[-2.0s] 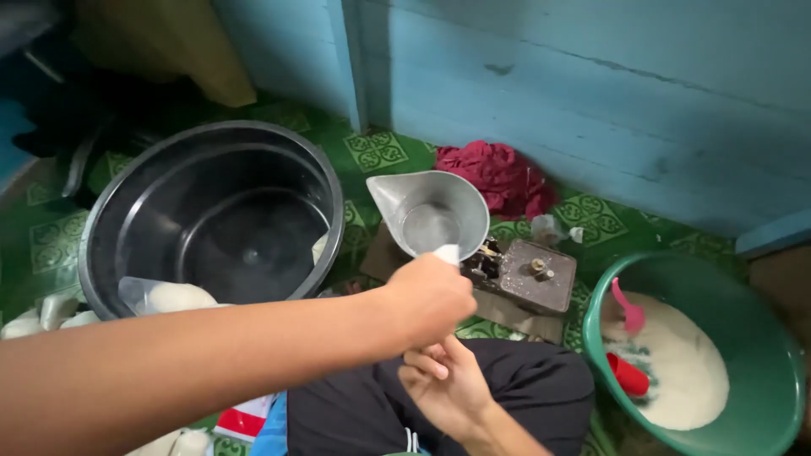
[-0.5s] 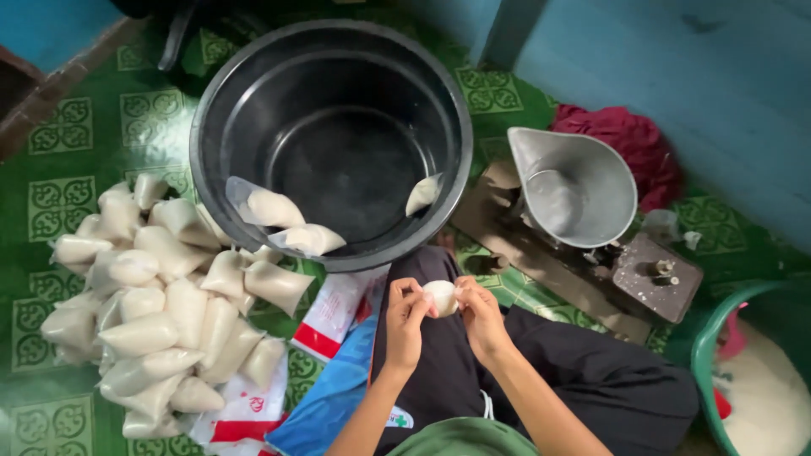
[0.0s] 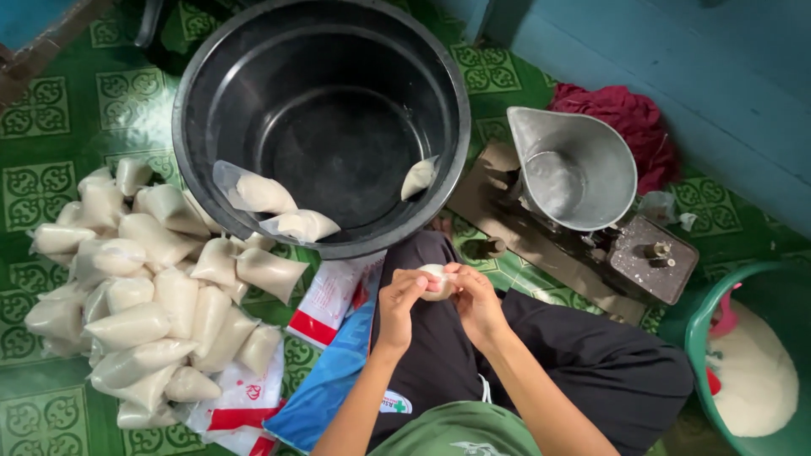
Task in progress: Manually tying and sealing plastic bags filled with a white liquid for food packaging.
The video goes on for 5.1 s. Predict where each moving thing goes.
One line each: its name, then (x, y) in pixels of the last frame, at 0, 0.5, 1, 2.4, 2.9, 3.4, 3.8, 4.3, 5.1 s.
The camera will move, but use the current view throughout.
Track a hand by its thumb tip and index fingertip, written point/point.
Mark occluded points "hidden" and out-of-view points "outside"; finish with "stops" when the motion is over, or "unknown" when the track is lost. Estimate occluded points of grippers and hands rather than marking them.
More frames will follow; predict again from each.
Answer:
left hand: (425, 277)/(438, 290) (429, 278)/(441, 281) (438, 278)/(431, 279) (436, 278)/(424, 260) (437, 282)/(420, 278) (442, 282)/(440, 266) (448, 277)/(438, 276) (426, 270)/(421, 280) (439, 283)/(436, 278)
right hand: (452, 277)/(460, 292) (445, 285)/(442, 283) (447, 276)/(453, 268) (443, 280)/(441, 283) (446, 287)/(448, 286) (446, 286)/(452, 286) (453, 278)/(456, 278) (464, 276)/(465, 283) (449, 285)/(456, 280)

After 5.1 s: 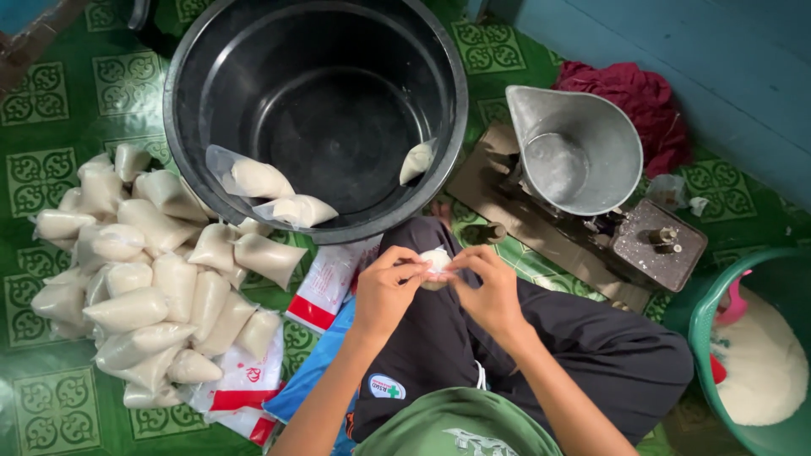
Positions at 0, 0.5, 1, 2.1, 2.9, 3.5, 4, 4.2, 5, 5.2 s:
left hand: (433, 272)/(430, 267) (436, 269)/(429, 283) (429, 265)/(424, 284) (432, 281)/(435, 297) (433, 268)/(433, 281) (439, 266)/(426, 261) (435, 270)/(429, 270) (437, 272)/(425, 256) stops
right hand: (443, 274)/(450, 269) (443, 270)/(447, 269) (454, 264)/(457, 271) (454, 269)/(456, 280) (444, 255)/(452, 272) (439, 267)/(441, 263) (429, 274)/(433, 266) (439, 267)/(437, 261) (441, 275)/(438, 278) (442, 276)/(441, 276)

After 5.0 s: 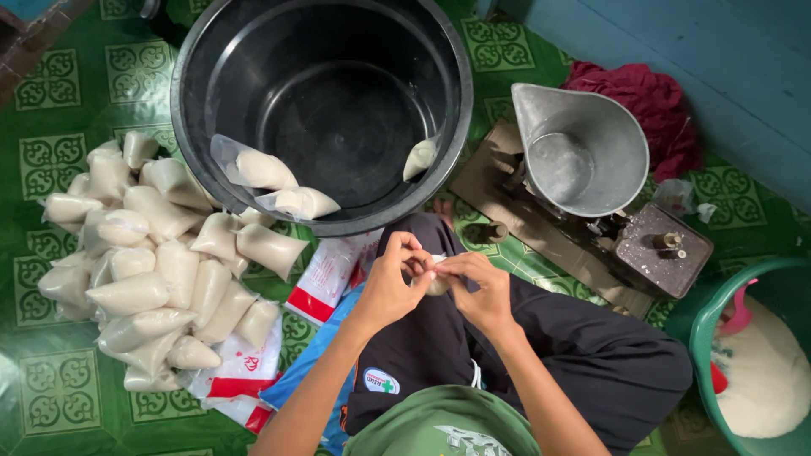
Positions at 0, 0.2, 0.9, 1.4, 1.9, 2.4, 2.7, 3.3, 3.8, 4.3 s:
small plastic bag of white filling: (437, 276) (437, 277) (434, 270) (435, 274) (435, 272) (433, 272) (436, 274) (436, 276) (474, 266) (436, 305)
left hand: (434, 276)/(418, 251) (434, 279)/(421, 255) (434, 274)/(438, 271) (430, 280)/(427, 278) (421, 271)/(420, 269) (431, 270)/(428, 268) (435, 265)/(425, 271) (432, 266)/(425, 270) (306, 339)/(289, 355) (293, 368)/(283, 408)
right hand: (440, 271)/(437, 274) (441, 273)/(440, 272) (435, 283)/(440, 281) (439, 277)/(443, 281) (443, 275)/(446, 282) (432, 282)/(440, 278) (440, 276)/(445, 280) (418, 307)/(453, 255) (494, 268)/(440, 260) (418, 324)/(437, 279)

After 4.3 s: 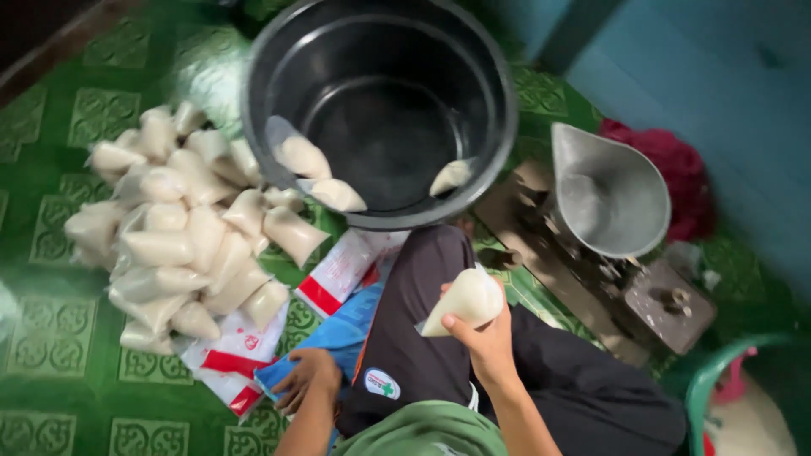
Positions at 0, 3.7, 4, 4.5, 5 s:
small plastic bag of white filling: (465, 301) (228, 187) stops
small plastic bag of white filling: (451, 177) (441, 167) (439, 154) (482, 192) (549, 342)
right hand: (446, 316)/(467, 280) (461, 174)/(455, 177) (459, 154)/(458, 158) (498, 180)/(512, 187) (554, 316)/(588, 332)

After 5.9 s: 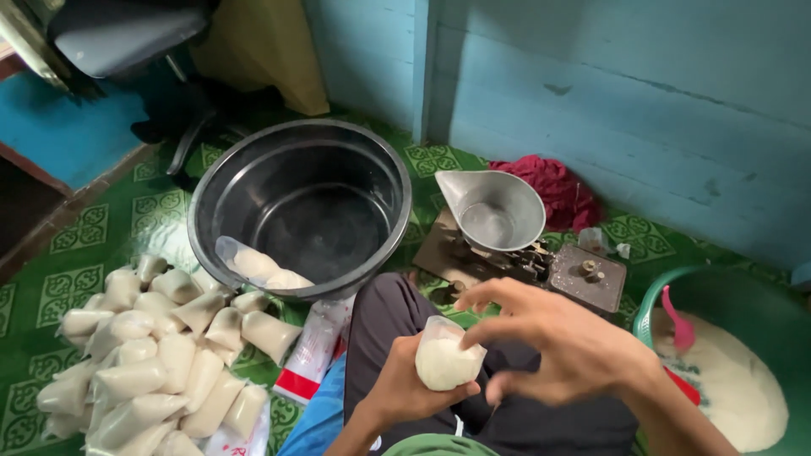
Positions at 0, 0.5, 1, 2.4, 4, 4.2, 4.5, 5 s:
small plastic bag of white filling: (447, 357) (455, 391) (458, 394) (434, 374) hidden (476, 323) (451, 322) (445, 316)
left hand: (479, 390)/(468, 345) (479, 421)/(478, 379) (482, 401)/(475, 370) (455, 390)/(455, 369) (476, 313)/(452, 253) (465, 332)/(443, 271) (472, 336)/(464, 301) (472, 346)/(462, 310)
right hand: (483, 391)/(460, 349) (495, 388)/(497, 399) (494, 389)/(497, 390) (422, 342)/(467, 344) unknown

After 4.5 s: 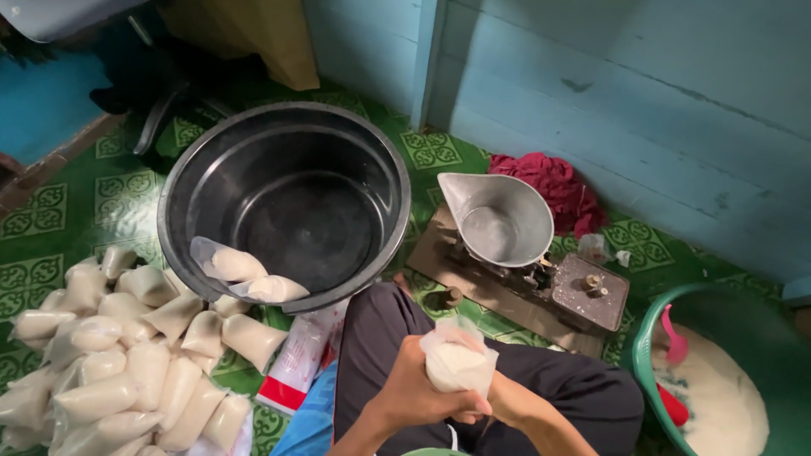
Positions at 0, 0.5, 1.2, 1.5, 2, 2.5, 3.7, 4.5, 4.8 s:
small plastic bag of white filling: (457, 361) (460, 380) (460, 384) (461, 376) (450, 385) (450, 438) (393, 340) (387, 327) (389, 324)
left hand: (491, 407)/(480, 356) (493, 424)/(479, 370) (484, 391)/(480, 373) (480, 378)/(475, 372) (480, 389)/(471, 388) (479, 445)/(440, 444) (414, 347)/(397, 331) (380, 327)/(377, 326) (385, 321)/(377, 320)
right hand: (453, 410)/(442, 388) (499, 424)/(480, 387) (503, 377)/(505, 384) (479, 403)/(471, 317) (449, 353)/(484, 362) (451, 427)/(508, 412) (413, 320)/(406, 313) (406, 320)/(401, 318) (409, 314)/(408, 316)

